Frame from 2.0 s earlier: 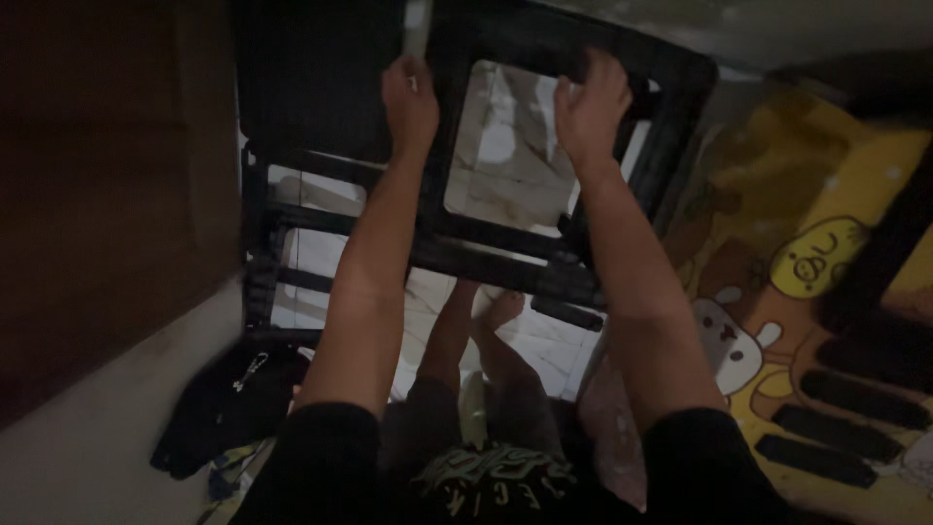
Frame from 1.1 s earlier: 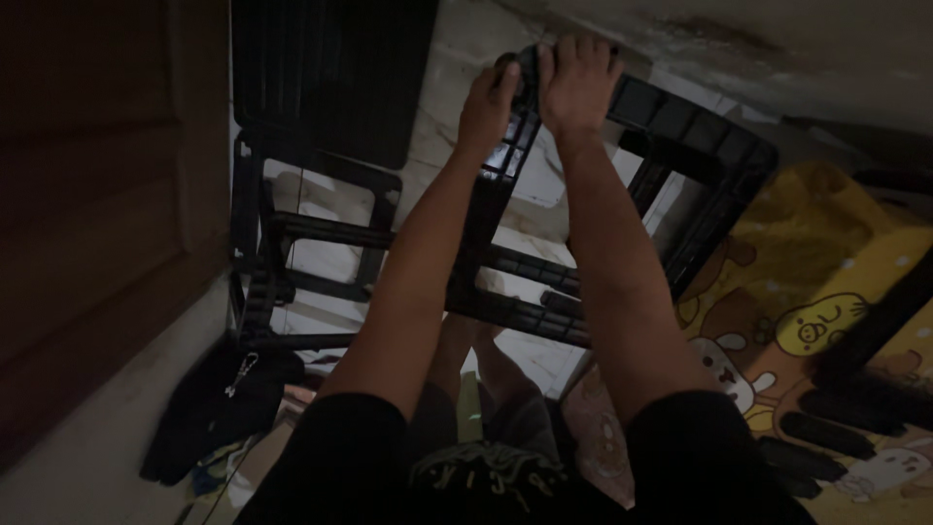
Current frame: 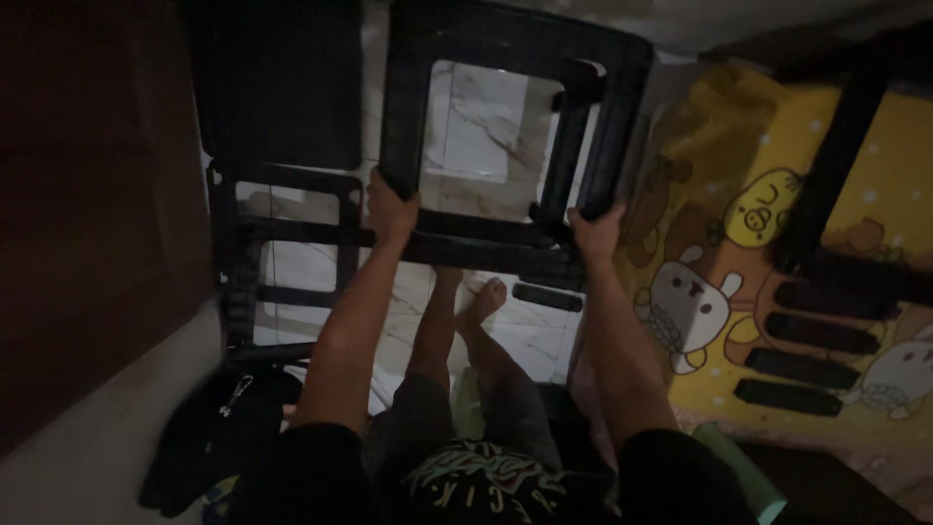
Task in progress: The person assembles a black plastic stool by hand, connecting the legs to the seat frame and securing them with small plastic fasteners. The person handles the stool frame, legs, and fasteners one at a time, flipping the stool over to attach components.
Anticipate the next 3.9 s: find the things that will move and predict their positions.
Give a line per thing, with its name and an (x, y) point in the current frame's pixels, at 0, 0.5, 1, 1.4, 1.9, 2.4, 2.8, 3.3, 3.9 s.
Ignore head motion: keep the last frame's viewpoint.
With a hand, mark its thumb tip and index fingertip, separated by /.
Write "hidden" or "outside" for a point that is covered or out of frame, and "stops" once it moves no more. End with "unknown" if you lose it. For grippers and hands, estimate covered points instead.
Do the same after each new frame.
black plastic square frame assembly: (510, 146) (530, 156) (522, 156) (515, 157) (473, 195) stops
left hand: (421, 196)/(370, 165) (443, 194)/(392, 161) (441, 200)/(387, 167) (417, 242)/(386, 212) (438, 282)/(421, 255) (486, 421)/(492, 379) (528, 519)/(536, 458) outside/(613, 503) outside/(618, 504)
right hand: (570, 207)/(619, 192) (594, 198)/(635, 185) (584, 205)/(622, 187) (583, 259)/(600, 230) (543, 281)/(552, 262) (484, 426)/(496, 373) (516, 505)/(525, 447) outside/(615, 492) outside/(618, 499)

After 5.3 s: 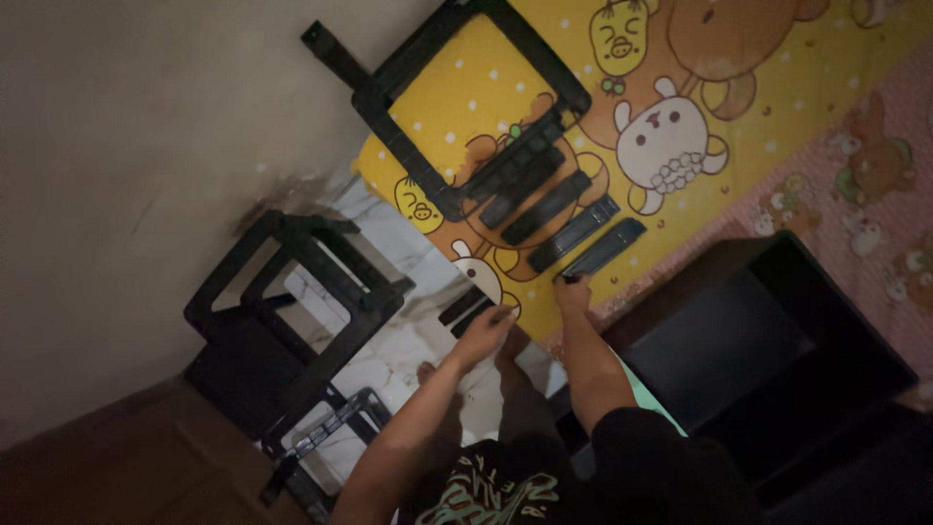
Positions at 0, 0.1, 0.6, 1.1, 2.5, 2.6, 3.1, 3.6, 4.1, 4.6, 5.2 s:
black plastic leg: (601, 251) (602, 250) (599, 251) (527, 295) (174, 326) (174, 325) (158, 379) (233, 401) (220, 452) (206, 444) (215, 365)
left hand: (512, 316)/(511, 308) (510, 318)/(509, 309) (489, 335)/(490, 326) (446, 395)/(449, 382) (188, 402)/(211, 379) (189, 399)/(218, 374) (212, 424)/(188, 393) (253, 425)/(209, 407) (224, 466)/(153, 452) (184, 506)/(107, 503) (157, 439)/(133, 409)
right hand: (558, 266)/(579, 262) (553, 270)/(582, 268) (551, 255)/(596, 264) (484, 315)/(480, 314) (178, 430)/(172, 365) (174, 425)/(175, 349) (218, 432)/(177, 394) (250, 437)/(210, 420) (205, 478)/(162, 455) (218, 465)/(180, 416) (219, 428)/(222, 386)

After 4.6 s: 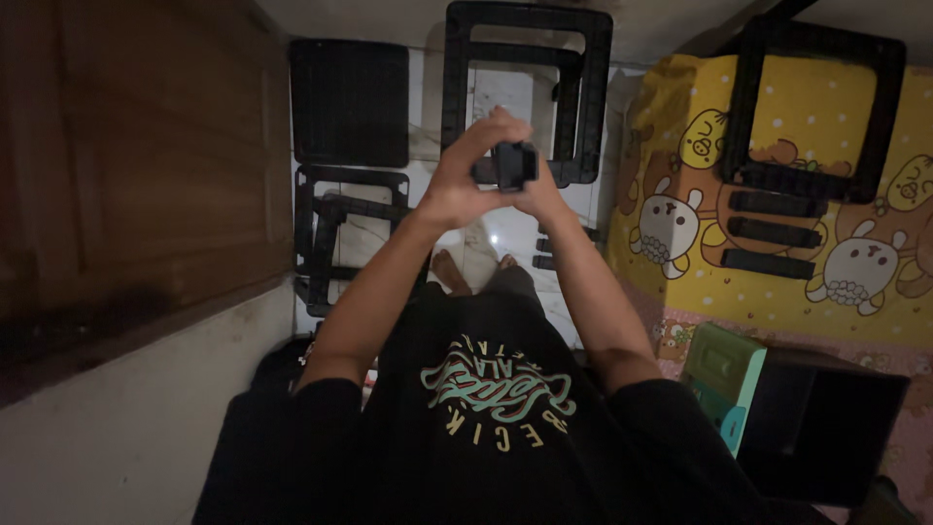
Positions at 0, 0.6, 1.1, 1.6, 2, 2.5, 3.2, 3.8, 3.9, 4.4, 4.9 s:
black plastic leg: (509, 166) (491, 102) (507, 169) (470, 120) (452, 120) (438, 113) (440, 124) (427, 151) stops
left hand: (530, 204)/(524, 137) (484, 120)/(473, 71) (486, 214)/(482, 176) (439, 152)/(422, 126) (445, 147)/(439, 130) (435, 131)/(454, 135) (432, 132)/(442, 136) (466, 168)/(469, 167) (490, 173)/(495, 169) (543, 217)/(547, 212) (617, 272)/(621, 263)
right hand: (486, 193)/(499, 120) (482, 162)/(498, 128) (486, 188)/(492, 150) (453, 133)/(468, 98) (437, 133)/(443, 97) (422, 128)/(422, 101) (427, 141)/(433, 106) (479, 164)/(492, 144) (496, 168)/(497, 161) (556, 219)/(549, 209) (628, 282)/(619, 263)

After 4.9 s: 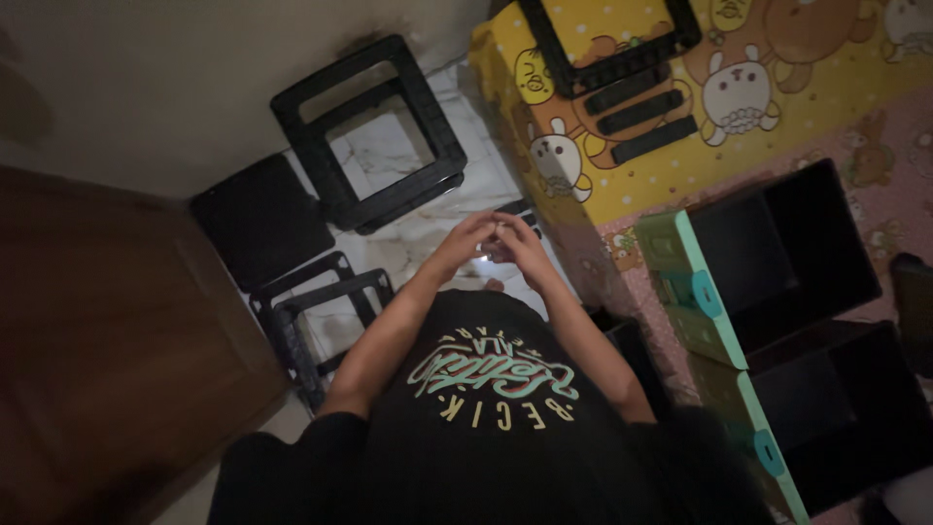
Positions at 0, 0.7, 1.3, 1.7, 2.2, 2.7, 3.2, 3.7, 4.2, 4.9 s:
black plastic leg: (655, 140) (655, 140) (655, 140) (656, 161) (675, 156) (676, 87) (573, 74) (513, 51) (506, 66) (508, 109)
left hand: (490, 225)/(498, 217) (576, 217)/(580, 215) (601, 193)/(600, 193) (623, 177)/(621, 177) (627, 165)/(621, 166) (597, 127)/(584, 128) (548, 145)/(524, 114) (483, 136)/(460, 110) (498, 161)/(475, 121) (499, 151)/(483, 115)
right hand: (500, 228)/(493, 217) (585, 222)/(582, 215) (621, 203)/(618, 203) (643, 172)/(647, 187) (651, 152)/(680, 178) (660, 115)/(660, 93) (571, 104)/(564, 70) (515, 78)/(504, 68) (496, 117)/(502, 80) (524, 131)/(511, 68)

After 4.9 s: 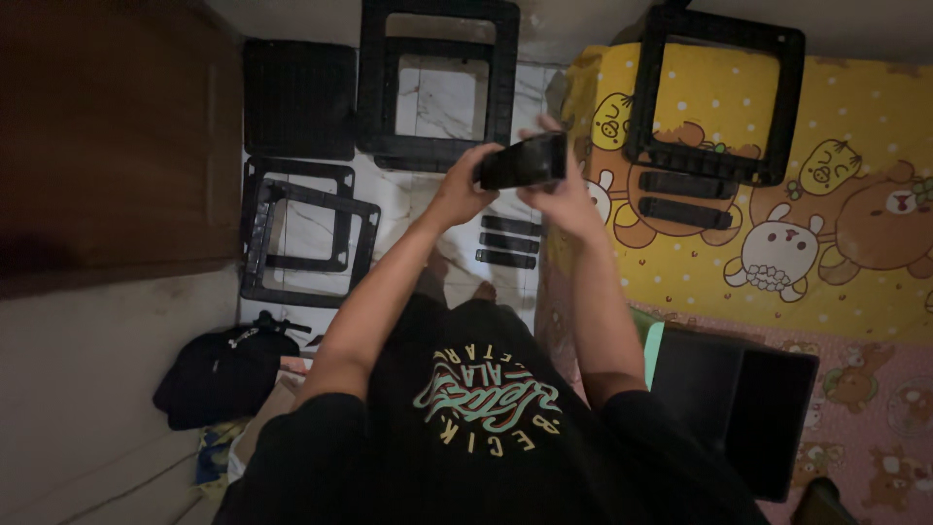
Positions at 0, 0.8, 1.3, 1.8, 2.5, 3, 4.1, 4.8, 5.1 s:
black plastic leg: (520, 162) (569, 168) (543, 196) (542, 185) (536, 162) (540, 161) (534, 157) stops
left hand: (495, 189)/(497, 146) (532, 169)/(551, 135) (550, 232)/(547, 190) (553, 232)/(549, 188) (534, 177)/(537, 142) (539, 179)/(545, 142) (520, 182)/(518, 150) (520, 179)/(519, 147) (515, 174)/(511, 143)
right hand: (523, 198)/(544, 124) (560, 196)/(581, 152) (533, 213)/(550, 183) (540, 202)/(552, 180) (528, 185)/(546, 148) (555, 177)/(552, 137) (522, 176)/(530, 145) (520, 169)/(525, 145) (518, 169)/(533, 135)

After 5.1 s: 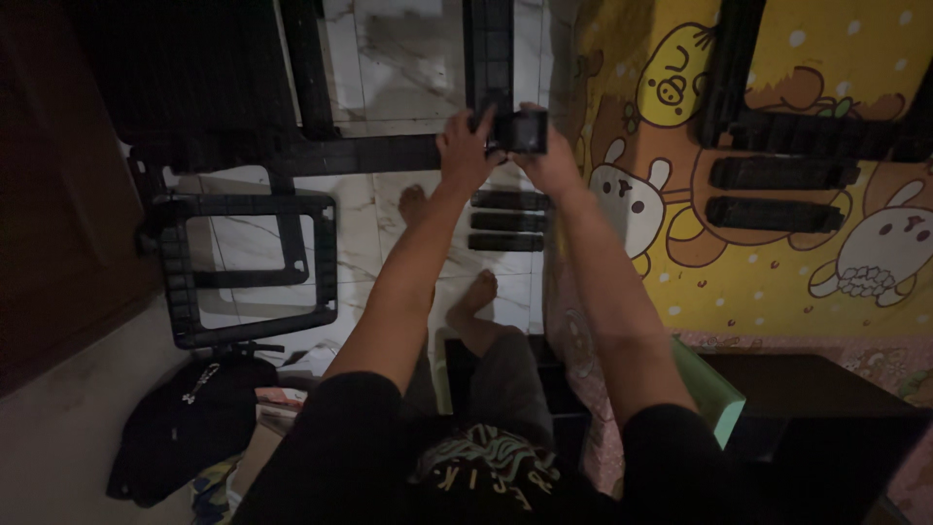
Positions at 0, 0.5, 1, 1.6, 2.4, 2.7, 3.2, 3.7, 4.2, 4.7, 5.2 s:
black plastic leg: (518, 131) (474, 163) (474, 163) (474, 163) (474, 163) (474, 163) (474, 163) (474, 163) (474, 163) (474, 163) hidden
black plastic leg: (773, 216) (773, 216) (773, 216) (759, 271) outside (919, 294) (623, 382) (388, 330) (467, 262) (603, 131) outside
left hand: (502, 151)/(491, 109) (539, 194)/(544, 178) (690, 299)/(694, 272) (709, 309)/(705, 293) (932, 341)/outside unknown
right hand: (506, 156)/(522, 104) (552, 196)/(554, 178) (709, 315)/(723, 300) (690, 361)/(688, 347) (916, 360)/outside (747, 376)/(851, 283) (515, 499)/(545, 407) (404, 425)/(403, 352) (520, 397)/(543, 278) (637, 229)/(726, 85) (664, 33)/outside

